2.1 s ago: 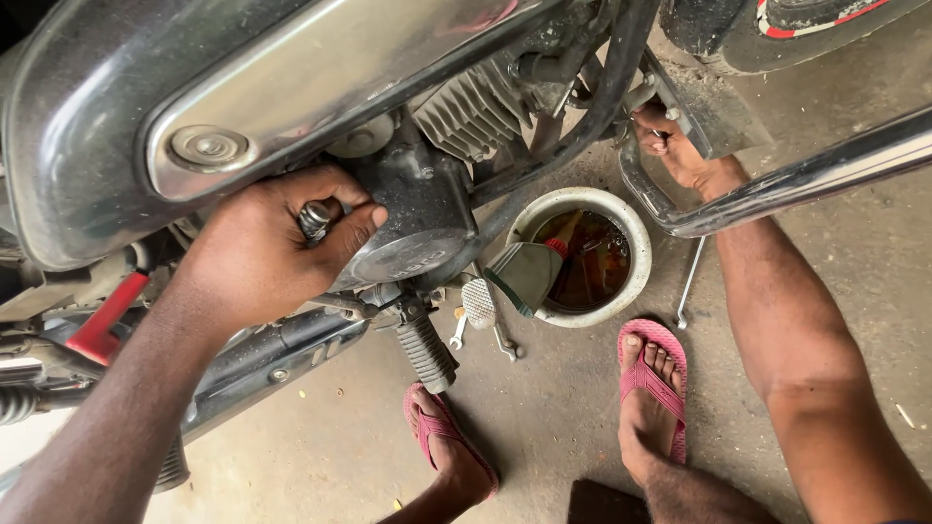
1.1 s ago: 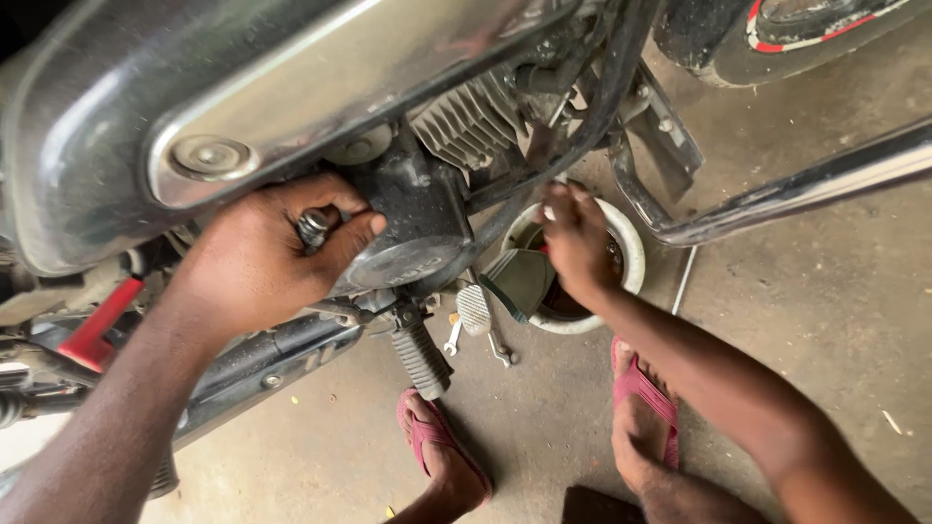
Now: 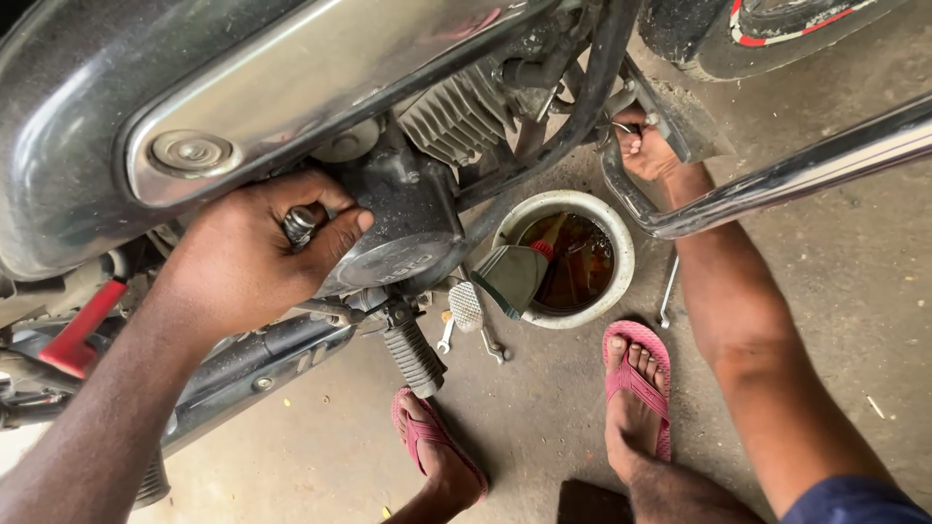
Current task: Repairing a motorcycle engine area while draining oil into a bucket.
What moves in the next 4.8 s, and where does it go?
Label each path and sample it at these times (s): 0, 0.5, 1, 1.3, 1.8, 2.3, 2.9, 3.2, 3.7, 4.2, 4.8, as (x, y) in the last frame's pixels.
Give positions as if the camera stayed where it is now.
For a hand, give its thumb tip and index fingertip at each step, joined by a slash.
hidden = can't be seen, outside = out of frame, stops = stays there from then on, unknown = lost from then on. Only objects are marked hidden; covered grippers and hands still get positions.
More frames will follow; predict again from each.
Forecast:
small steel open-ended spanner: (620, 128) (620, 142) (619, 139) (618, 136) (553, 176) (564, 175) (575, 174) (590, 162) (636, 137) hidden hidden
right hand: (628, 110)/(621, 114) (622, 138)/(616, 149) (618, 158)/(607, 162) (608, 158)/(601, 147) (553, 195)/(540, 196) (606, 166)/(601, 162) (571, 201)/(565, 206) (607, 173)/(590, 175) (627, 140)/(618, 145) (571, 200)/(556, 207) (618, 172)/(609, 160)

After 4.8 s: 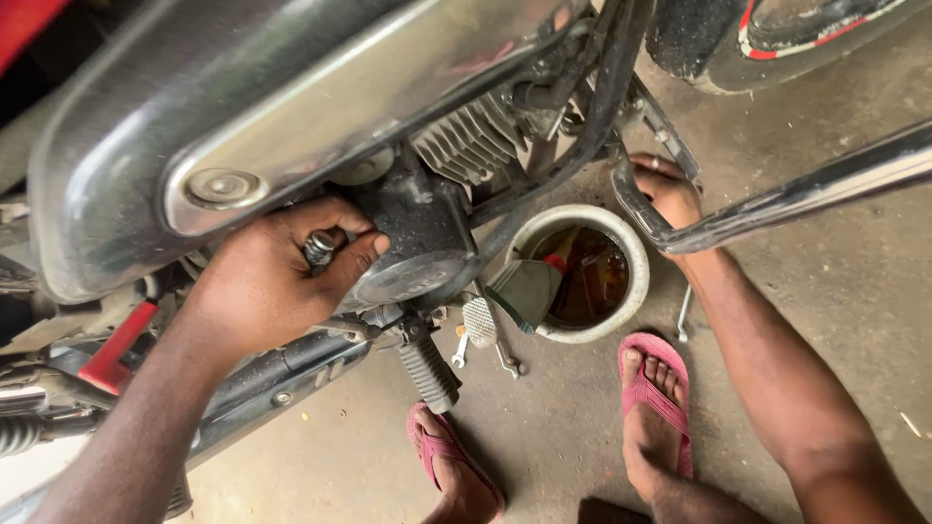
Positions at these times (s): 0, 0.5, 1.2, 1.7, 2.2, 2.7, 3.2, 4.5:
small steel open-ended spanner: hidden (621, 151) (641, 181) (655, 201) stops
right hand: (622, 184)/(613, 172) (625, 167)/(616, 164) (644, 227)/(662, 206) (562, 149)/(559, 138) (565, 127)/(568, 116) (558, 135)/(559, 126) (558, 132)/(560, 117) (570, 163)/(573, 162)

